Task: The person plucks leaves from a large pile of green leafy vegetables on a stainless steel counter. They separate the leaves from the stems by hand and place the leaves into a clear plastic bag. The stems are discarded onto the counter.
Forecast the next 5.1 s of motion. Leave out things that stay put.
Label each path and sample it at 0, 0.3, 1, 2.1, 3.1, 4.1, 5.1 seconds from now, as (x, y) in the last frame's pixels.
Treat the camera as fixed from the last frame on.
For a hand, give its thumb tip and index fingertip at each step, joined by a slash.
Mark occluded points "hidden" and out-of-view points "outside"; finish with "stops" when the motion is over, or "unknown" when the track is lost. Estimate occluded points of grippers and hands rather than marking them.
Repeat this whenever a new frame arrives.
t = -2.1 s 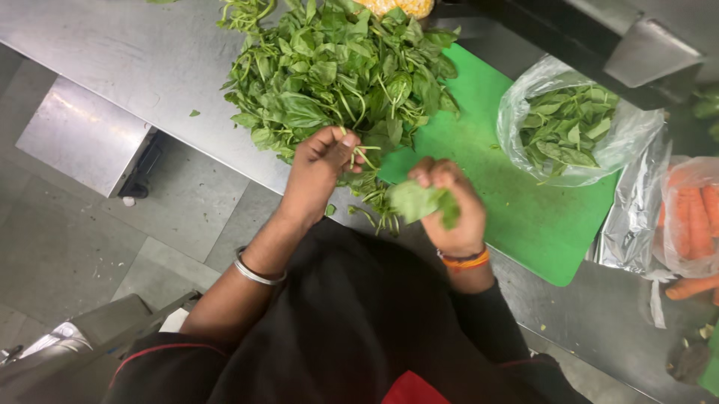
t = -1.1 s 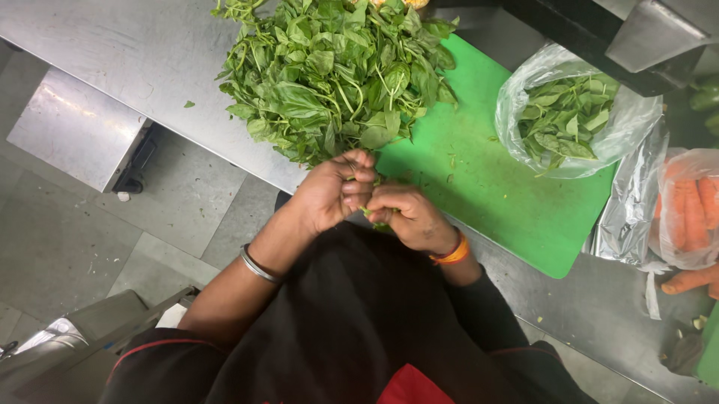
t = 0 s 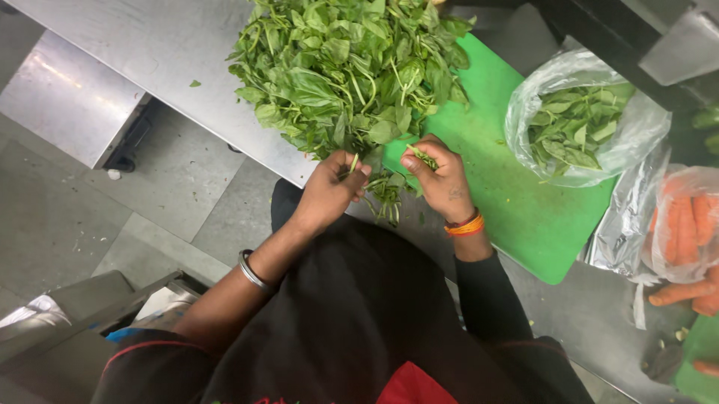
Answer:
handful of green leaves: (424, 157) (403, 158) hidden (444, 163) (444, 155) (478, 208) (439, 161)
leafy green sprig: hidden hidden hidden (364, 105) (419, 125) (376, 144) (396, 175)
left hand: (368, 171)/(362, 173) (364, 160)/(359, 164) (366, 163)/(362, 168) (350, 145)/(365, 130) (403, 135)/(399, 124) (371, 93)/(372, 97) (408, 137)/(405, 141)
right hand: (405, 160)/(408, 156) (390, 157)/(394, 140) (381, 147)/(387, 124) (425, 159)/(435, 146) (414, 157)/(427, 135) (468, 188)/(461, 188) (417, 160)/(416, 159)

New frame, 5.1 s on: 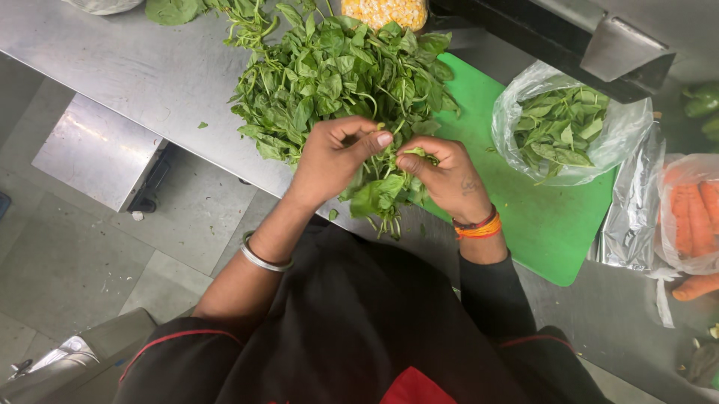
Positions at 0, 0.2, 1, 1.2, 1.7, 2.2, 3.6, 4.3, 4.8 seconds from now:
handful of green leaves: (418, 157) (417, 162) (396, 162) (400, 176) (437, 168) (418, 165) (398, 172) (589, 89) (554, 91)
leafy green sprig: (380, 174) (379, 176) (390, 131) (393, 132) (395, 135) (409, 128) (375, 140) (265, 106) (241, 108)
left hand: (385, 137)/(384, 142) (386, 138)/(380, 146) (374, 128)/(361, 141) (376, 135)/(363, 145) (381, 130)/(365, 139) (398, 154)/(397, 134) (372, 159)/(384, 150) (270, 119)/(278, 114) (242, 115)/(249, 111)
right hand: (397, 158)/(397, 158) (401, 168)/(406, 169) (384, 160)/(384, 148) (383, 176)/(383, 169) (411, 160)/(424, 144) (400, 159)/(401, 150) (376, 170)/(380, 158) (574, 85)/(597, 73) (546, 95)/(562, 74)

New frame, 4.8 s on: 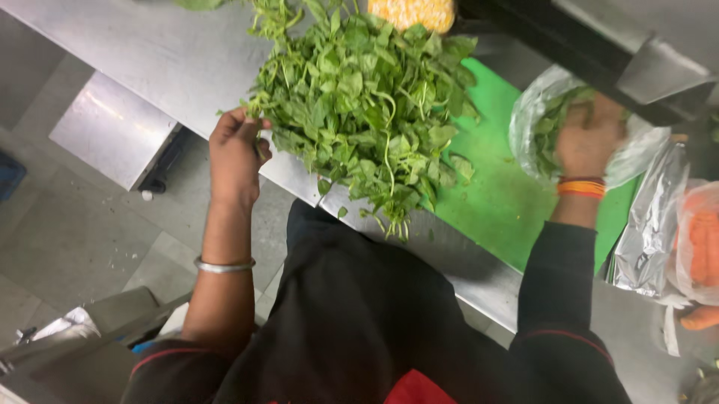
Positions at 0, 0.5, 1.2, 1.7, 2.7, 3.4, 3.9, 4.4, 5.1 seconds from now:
leafy green sprig: (252, 110) (315, 132) hidden hidden hidden hidden hidden hidden hidden
long-stemmed green sprig: hidden hidden (425, 178) (399, 168) (371, 144) (379, 159) (355, 150) (370, 163) (352, 153)
handful of green leaves: hidden hidden hidden hidden hidden (428, 191) (426, 233) (388, 202) (428, 163)
left hand: (252, 117)/(259, 112) (318, 133)/(321, 117) (442, 177)/(448, 154) (411, 172)/(415, 173) (393, 143)/(387, 151) (401, 162)/(405, 165) (380, 148)/(383, 159) (384, 172)/(385, 183) (357, 163)/(364, 168)
right hand: (571, 106)/(589, 83) (400, 174)/(402, 166) (448, 166)/(464, 155) (415, 197)/(418, 194) (401, 233)/(407, 234) (408, 191)/(404, 190) (430, 216)/(420, 215) (385, 211)/(388, 206) (414, 159)/(420, 147)

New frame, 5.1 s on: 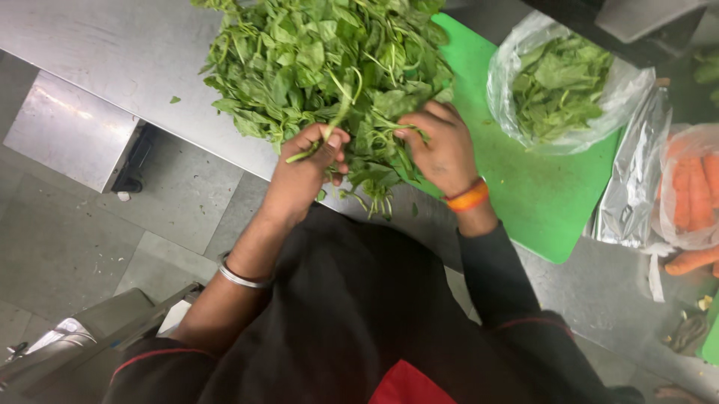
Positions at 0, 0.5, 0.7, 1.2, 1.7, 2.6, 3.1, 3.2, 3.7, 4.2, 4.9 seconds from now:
long-stemmed green sprig: (333, 126) (335, 97) hidden hidden hidden hidden hidden hidden hidden hidden hidden
handful of green leaves: (413, 132) (441, 140) (411, 149) (466, 161) (423, 178) (501, 175) (417, 166) (410, 171) (457, 168) (411, 164) (485, 171)
leafy green sprig: hidden hidden (411, 117) (477, 105) (413, 124) (366, 112) (387, 123) (383, 124) (389, 123) (380, 131) (364, 119)
left hand: (338, 136)/(347, 141) (344, 95)/(334, 92) (351, 122)/(344, 53) (346, 89)/(348, 72) (391, 125)/(404, 112) (357, 100)/(364, 98) (393, 129)/(387, 132) (392, 132)/(386, 133) (389, 124)/(382, 115) (384, 127)/(383, 126) (364, 140)/(365, 139)
right hand: (399, 129)/(405, 116) (417, 132)/(420, 125) (399, 145)/(401, 135) (478, 118)/(472, 109) (426, 144)/(425, 131) (483, 145)/(481, 154) (387, 150)/(401, 134) (386, 149)/(391, 143) (439, 141)/(433, 115) (387, 159)/(399, 151) (483, 147)/(482, 156)

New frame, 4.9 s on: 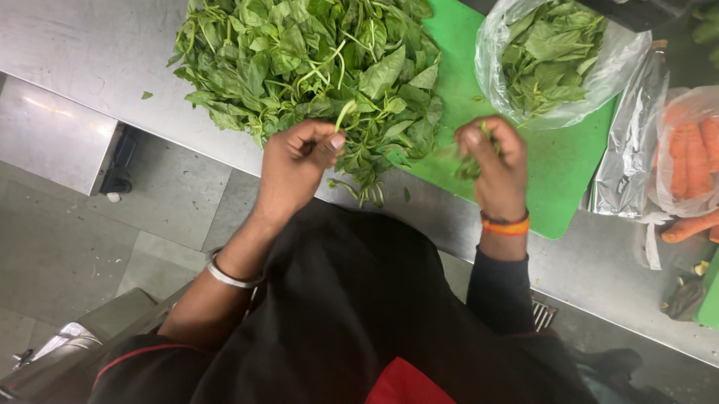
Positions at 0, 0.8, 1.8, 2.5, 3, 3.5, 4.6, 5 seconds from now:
handful of green leaves: (472, 164) (464, 153) (415, 191) (419, 166) (480, 192) (404, 168) (414, 172) (443, 187)
leafy green sprig: hidden (462, 80) (388, 130) (376, 157) (372, 145) (365, 155) (379, 180) (365, 163)
left hand: (344, 138)/(346, 137) (378, 189)/(375, 168) (378, 124)/(383, 127) (380, 147)/(386, 145) (371, 131)/(376, 127) (370, 139)/(371, 134) (388, 165)/(383, 160) (372, 143)/(365, 142)
right hand: (468, 139)/(468, 149) (469, 119)/(469, 114) (403, 180)/(403, 178) (388, 165)/(390, 156) (482, 163)/(481, 158) (375, 170)/(381, 155) (386, 181)/(387, 171) (453, 160)/(444, 175)

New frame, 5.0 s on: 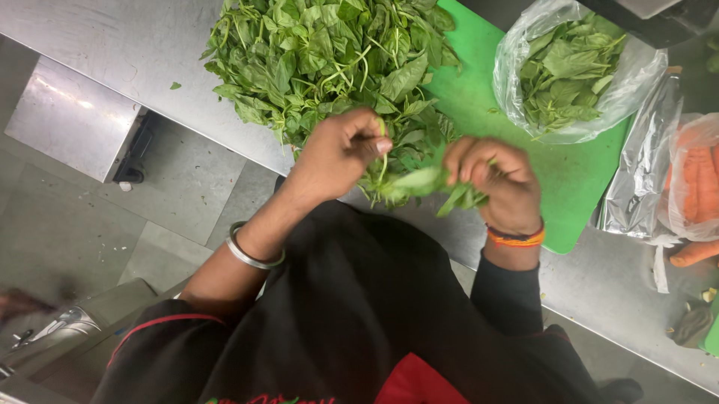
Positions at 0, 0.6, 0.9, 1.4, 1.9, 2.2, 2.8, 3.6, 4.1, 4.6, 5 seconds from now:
handful of green leaves: (461, 191) (414, 172) (417, 173) (418, 184) (425, 198) (419, 136) (473, 155) (431, 184) (451, 175) (421, 162) (401, 174)
leafy green sprig: (383, 163) (391, 145) (388, 149) (386, 170) (369, 170) (389, 173) hidden hidden hidden hidden hidden
leafy green sprig: hidden hidden hidden hidden hidden hidden (457, 98) (409, 133) (386, 117) (402, 118) (393, 147)
left hand: (391, 143)/(384, 142) (392, 127)/(379, 133) (382, 129)/(370, 134) (395, 174)/(396, 157) (379, 182)/(377, 182) (388, 189)/(370, 185) (388, 156)/(388, 150) (398, 134)/(406, 127) (377, 117)/(373, 127) (396, 141)/(400, 135) (402, 146)/(404, 137)
right hand: (473, 165)/(462, 179) (386, 166)/(399, 155) (395, 170)/(396, 149) (401, 180)/(404, 175) (424, 177)/(429, 183) (411, 135)/(420, 126) (485, 115)/(484, 102) (445, 141)/(430, 135) (464, 140)/(460, 151) (404, 145)/(409, 127) (407, 150)/(407, 142)

